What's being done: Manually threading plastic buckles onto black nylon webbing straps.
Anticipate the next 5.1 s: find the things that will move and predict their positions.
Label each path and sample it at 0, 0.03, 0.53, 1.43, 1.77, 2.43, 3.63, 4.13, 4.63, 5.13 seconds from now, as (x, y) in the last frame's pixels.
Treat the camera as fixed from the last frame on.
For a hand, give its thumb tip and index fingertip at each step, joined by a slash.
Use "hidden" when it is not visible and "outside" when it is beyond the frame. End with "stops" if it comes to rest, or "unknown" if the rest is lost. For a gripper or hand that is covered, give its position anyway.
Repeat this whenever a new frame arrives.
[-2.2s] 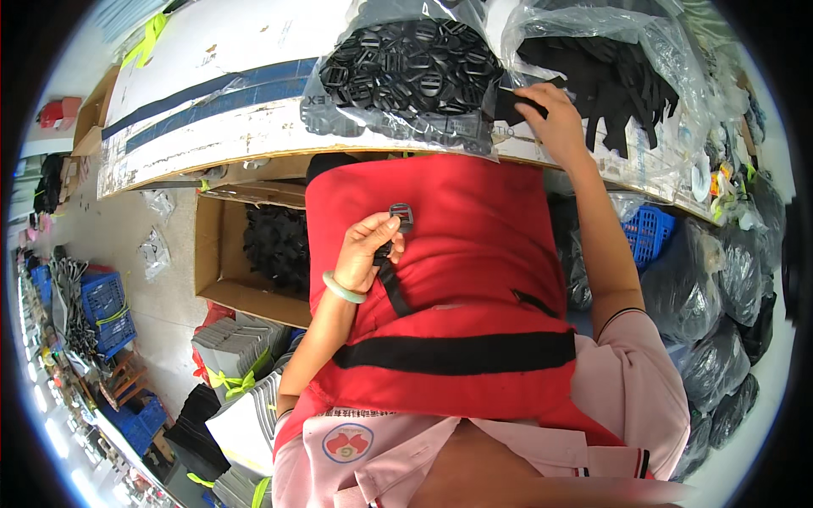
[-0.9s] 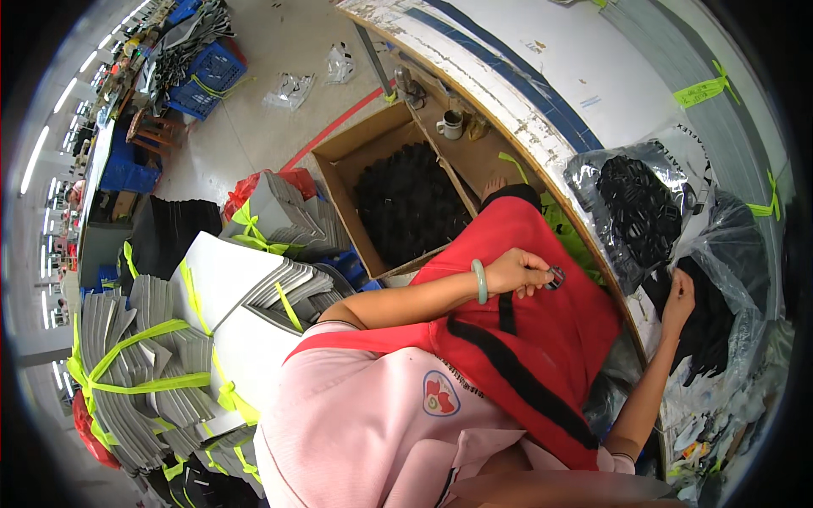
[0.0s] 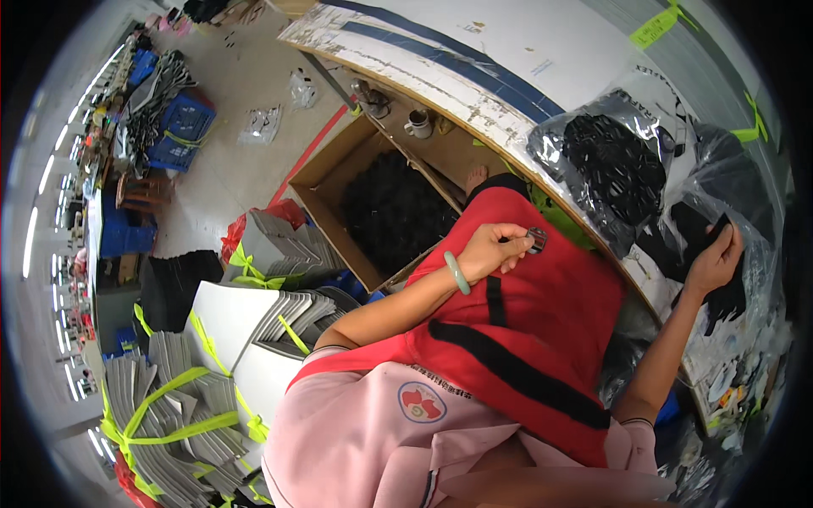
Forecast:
black plastic buckle: (536, 240) (535, 238) (545, 228) (540, 240) (539, 239) (537, 257) (527, 291) hidden hidden hidden
black nylon webbing strap: (711, 235) (707, 233) (562, 268) (553, 238) (539, 258) (537, 255) (528, 266) hidden hidden hidden
black plastic buckle: hidden hidden hidden hidden hidden (512, 272) (500, 292) (508, 277) (514, 263) (524, 246)
left hand: (528, 242)/(530, 249) (530, 239)/(531, 247) (538, 235)/(541, 231) (533, 231)/(537, 237) (534, 234)/(536, 233) (528, 260)/(536, 256) (527, 288)/(530, 286) (398, 219)/(396, 203) (525, 242)/(528, 241) (520, 248)/(523, 244)
right hand: (714, 220)/(716, 213) (713, 220)/(715, 212) (564, 235)/(555, 246) (561, 241)/(558, 234) (546, 250)/(546, 258) (550, 249)/(541, 256) (537, 249)/(538, 249) (516, 246)/(511, 249) (527, 254)/(523, 256) (548, 264)/(544, 266)

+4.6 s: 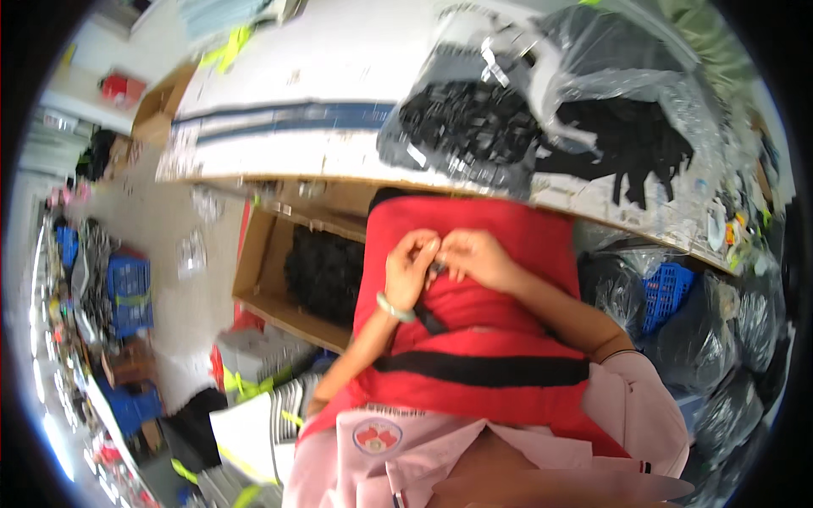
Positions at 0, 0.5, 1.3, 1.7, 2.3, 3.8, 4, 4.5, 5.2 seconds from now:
black plastic buckle: (436, 267) (437, 246) (442, 244) (447, 243) (445, 241) (451, 244) (453, 247) (459, 270) hidden
black nylon webbing strap: hidden hidden (551, 161) (582, 150) (481, 271) (455, 251) (455, 253) (459, 266) (355, 293)
black plastic buckle: hidden hidden (424, 276) (430, 272) hidden hidden hidden hidden (339, 314)
left hand: (434, 244)/(438, 240) (434, 250)/(435, 245) (440, 253)/(442, 246) (435, 246)/(437, 244) (448, 248)/(451, 238) (446, 250)/(446, 237) (446, 252)/(448, 240) (450, 274)/(457, 266) (334, 289)/(340, 276)
right hand: (442, 253)/(441, 256) (464, 252)/(463, 254) (556, 163)/(556, 152) (570, 145)/(567, 141) (463, 249)/(463, 261) (457, 248)/(462, 260) (467, 236)/(464, 247) (466, 250)/(465, 253) (495, 225)/(490, 214)

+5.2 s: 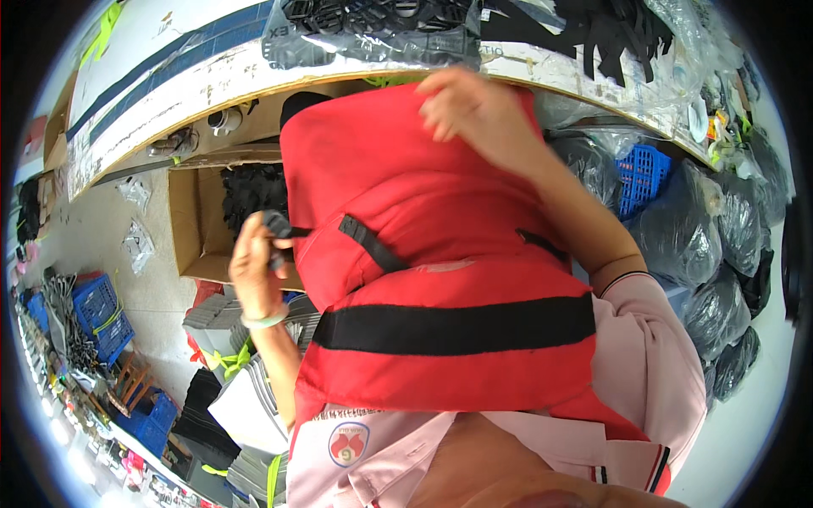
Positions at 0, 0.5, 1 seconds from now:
black plastic buckle: (276, 260) (327, 171) (343, 160)
left hand: (261, 234)/(265, 215) (328, 181)/(334, 162) (348, 161)/(347, 157)
right hand: (440, 105)/(431, 93) (521, 20)/(522, 10) (537, 3)/outside

